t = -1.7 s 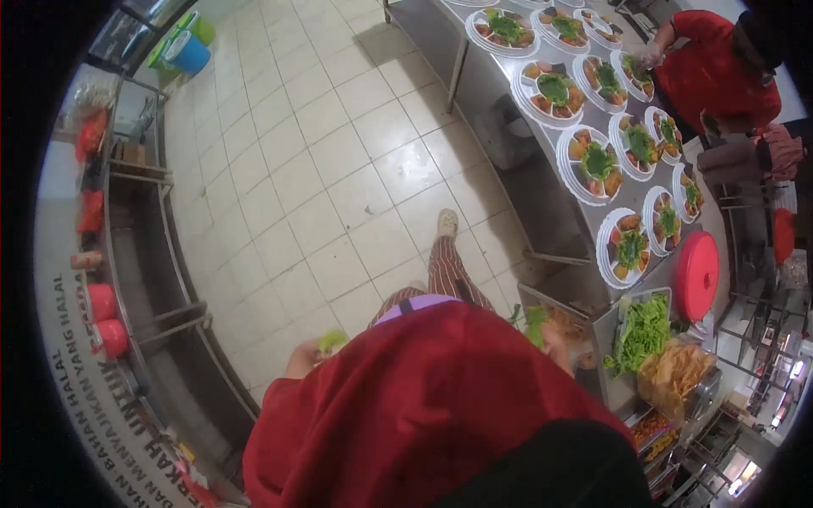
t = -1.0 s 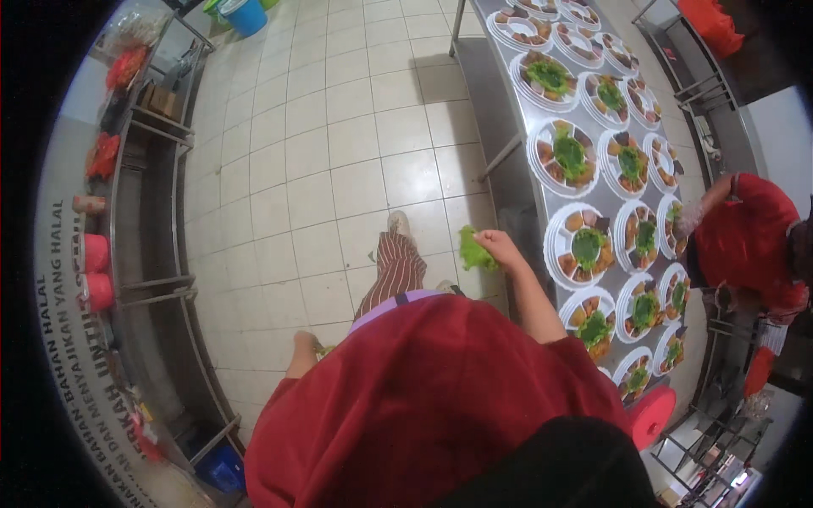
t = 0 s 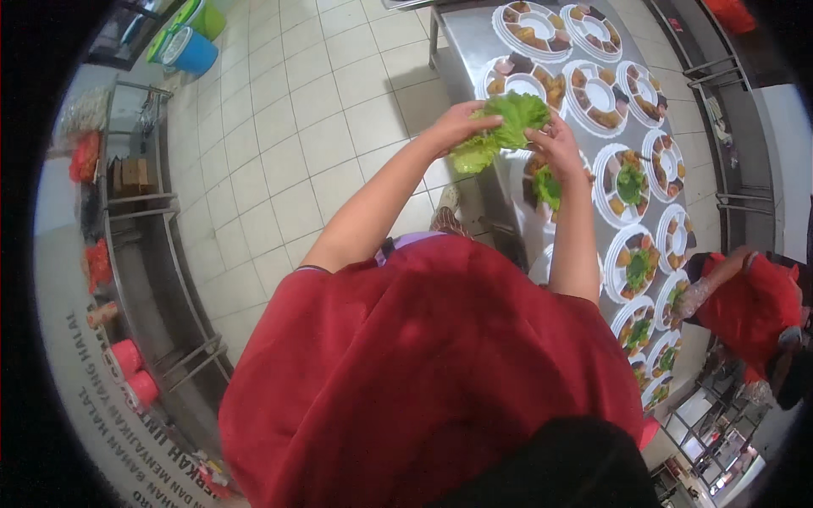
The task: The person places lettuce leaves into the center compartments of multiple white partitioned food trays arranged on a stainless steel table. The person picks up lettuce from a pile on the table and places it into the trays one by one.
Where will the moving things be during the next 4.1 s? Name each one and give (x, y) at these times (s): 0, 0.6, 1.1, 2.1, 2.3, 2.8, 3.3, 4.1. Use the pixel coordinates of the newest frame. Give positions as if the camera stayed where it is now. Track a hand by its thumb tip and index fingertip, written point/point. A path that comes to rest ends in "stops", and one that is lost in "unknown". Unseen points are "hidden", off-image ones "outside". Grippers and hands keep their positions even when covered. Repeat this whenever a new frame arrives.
green lettuce leaf: (516, 117) (522, 83) (523, 86) (520, 80) (523, 77) (523, 77) hidden hidden
pale green lettuce leaf: (475, 152) hidden hidden (471, 91) (488, 92) (499, 107) (529, 95) (524, 90)
left hand: (502, 117)/(502, 112) (509, 89)/(501, 79) (508, 94)/(497, 81) (463, 54)/(471, 66) (481, 59)/(489, 68) (503, 100)/(506, 109) (521, 99)/(512, 86) (521, 114)/(512, 105)
right hand: (528, 129)/(530, 108) (531, 98)/(540, 89) (538, 102)/(543, 102) (527, 84)/(527, 89) (501, 90)/(499, 86) (517, 122)/(515, 111) (540, 100)/(547, 90) (530, 107)/(525, 100)

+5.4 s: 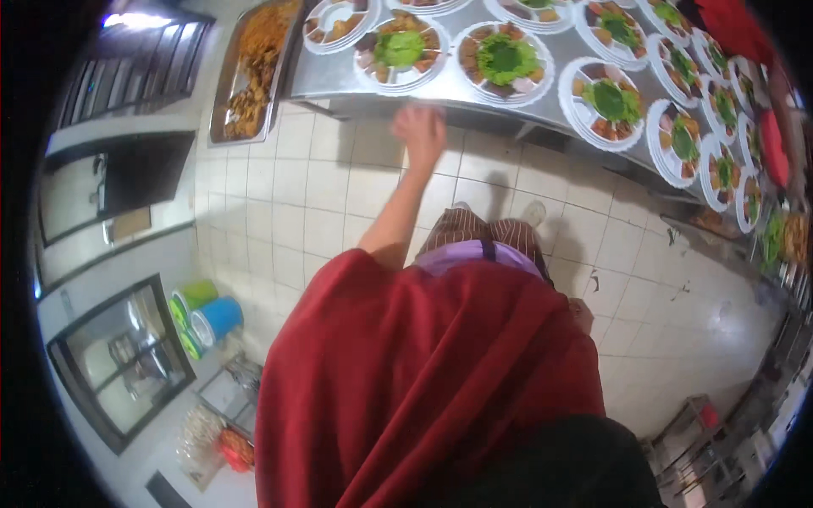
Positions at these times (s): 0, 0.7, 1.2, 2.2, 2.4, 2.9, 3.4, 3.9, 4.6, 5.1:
green lettuce leaf: hidden hidden hidden hidden (779, 244) (773, 272) (763, 255) (759, 255) (759, 258) (768, 255)
left hand: (437, 121)/(436, 112) (637, 237)/(632, 221) (671, 286)/(662, 282) (755, 236)/(748, 229) (766, 248)/(760, 241) (781, 260)/(771, 259) (769, 255)/(761, 244) (766, 252)/(757, 243) (766, 257)/(758, 251) (778, 257)/(765, 241)
right hand: (573, 307)/(569, 300) (581, 360)/(581, 358) (666, 327)/(664, 322) (765, 248)/(763, 248) (783, 253)/(781, 248) (777, 271)/(776, 266) (772, 239)/(770, 238) (775, 249)/(775, 243) (775, 226)/(774, 226) (791, 250)/(789, 244)

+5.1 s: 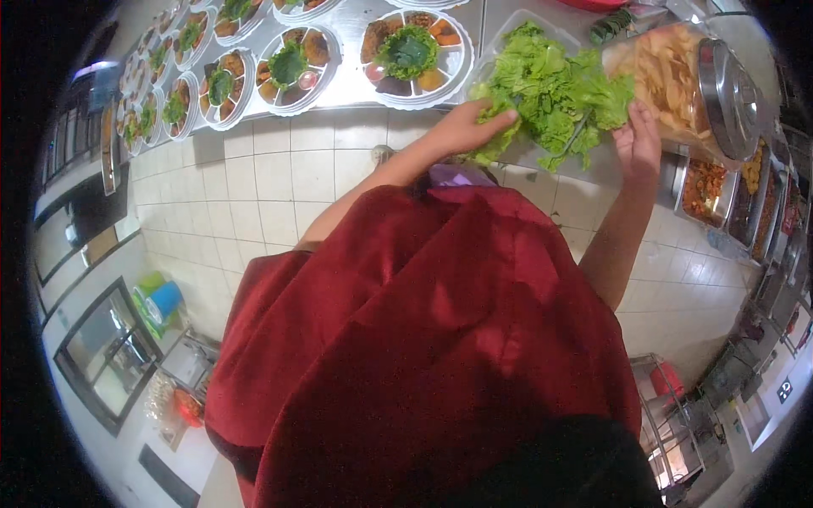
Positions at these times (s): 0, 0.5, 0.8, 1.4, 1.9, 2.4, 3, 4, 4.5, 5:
green lettuce leaf: (495, 127) (450, 142) (364, 181) (308, 277) (212, 289) (160, 263) (133, 249) (119, 100) (126, 84) (116, 90)
green lettuce leaf: (611, 100) (688, 238) (585, 214) (386, 189) (256, 196) (184, 222) (155, 214) (140, 90) (153, 77) (125, 85)
left hand: (521, 120)/(495, 103) (464, 129)/(462, 128) (374, 170)/(373, 166) (312, 250)/(318, 241) (227, 273)/(219, 247) (177, 255)/(174, 246) (152, 237)/(154, 229) (133, 95)/(132, 87) (146, 75)/(144, 66) (139, 82)/(146, 78)
right hand: (630, 105)/(628, 96) (689, 206)/(679, 187) (561, 260)/(567, 260) (362, 167)/(378, 160) (237, 189)/(238, 175) (179, 230)/(185, 225) (150, 218)/(156, 212) (133, 86)/(141, 79) (148, 70)/(154, 65) (122, 86)/(128, 71)

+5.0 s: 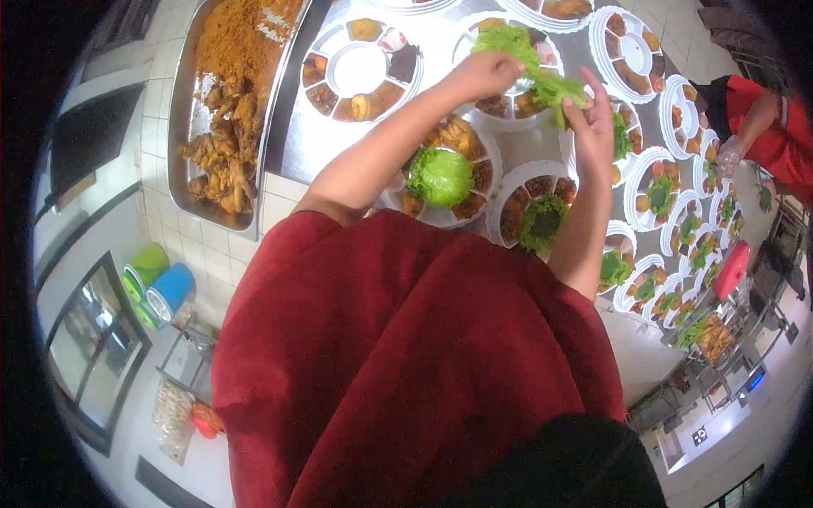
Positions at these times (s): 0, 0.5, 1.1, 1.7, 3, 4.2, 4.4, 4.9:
green lettuce leaf: (504, 44) (517, 55) (517, 55) (517, 55) hidden hidden hidden hidden
green lettuce leaf: (556, 93) (520, 111) (512, 93) (521, 79) (499, 78) (515, 72) (519, 72) (506, 85)
left hand: (521, 79)/(512, 73) (519, 98)/(522, 92) (513, 82)/(501, 74) (510, 55)/(498, 57) (487, 55)/(484, 55) (497, 83)/(501, 60) (500, 86)/(504, 67) (507, 81)/(494, 82)
right hand: (566, 97)/(582, 70) (533, 127)/(537, 110) (532, 84)/(527, 73) (541, 74)/(536, 64) (522, 67)/(520, 62) (543, 60)/(546, 64) (549, 66)/(552, 70) (517, 62)/(511, 61)

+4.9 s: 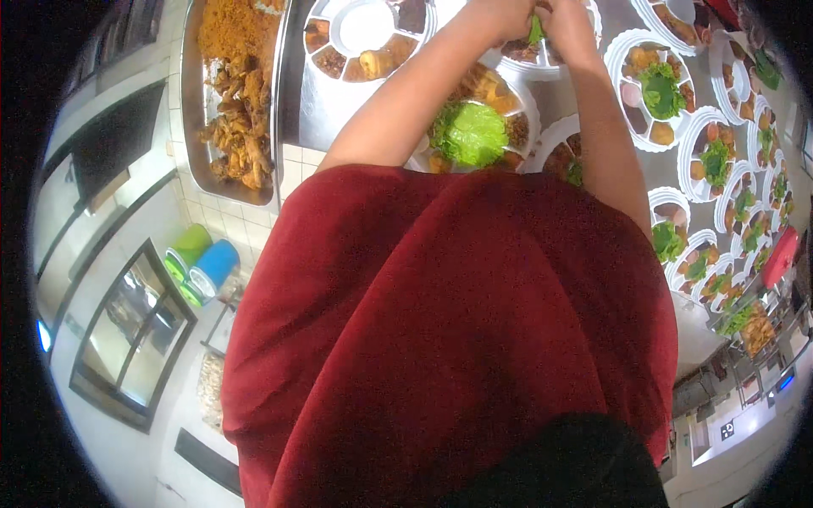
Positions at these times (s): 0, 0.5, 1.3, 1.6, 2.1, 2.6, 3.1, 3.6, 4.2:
green lettuce leaf: (535, 28) (530, 27) (540, 10) (536, 1) outside (538, 3) (538, 3) (538, 3) hidden
left hand: (535, 25)/(521, 28) (515, 30)/(506, 29) (509, 18)/(501, 20) (536, 34)/(529, 16) (524, 21)/(532, 1) (611, 267)/(619, 263) (623, 351)/(628, 350) (678, 357)/(680, 356) (700, 348)/(700, 340)
right hand: (543, 3)/(536, 2) (541, 6)/(544, 4) (603, 65)/(601, 50) (617, 200)/(616, 188) (613, 276)/(616, 266) (597, 358)/(600, 351) (608, 379)/(612, 373) (630, 389)/(632, 386) (701, 362)/(702, 359)

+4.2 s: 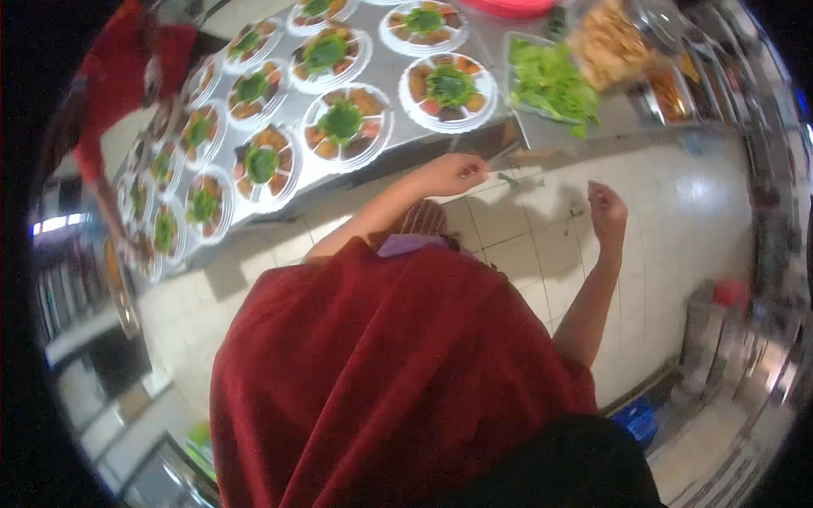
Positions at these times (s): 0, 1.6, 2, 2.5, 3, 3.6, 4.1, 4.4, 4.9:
green lettuce leaf: hidden (557, 69) (585, 61) (559, 75) (544, 109) (540, 109) (537, 106) (538, 95) (538, 114)
green lettuce leaf: hidden hidden hidden hidden hidden hidden hidden (582, 70) (558, 102)
left hand: (484, 179)/(486, 173) (544, 90)/(536, 70) (592, 77)/(579, 47) (546, 69)/(549, 72) (551, 121)/(538, 115) (553, 116)/(531, 106) (551, 116)/(525, 104) (557, 100)/(526, 99) (554, 116)/(525, 110)
right hand: (592, 190)/(593, 185) (574, 74)/(569, 64) (590, 42)/(585, 40) (571, 71)/(567, 64) (580, 91)/(577, 82) (577, 57)/(574, 55) (566, 76)/(565, 72) (590, 64)/(582, 63) (562, 102)/(550, 93)

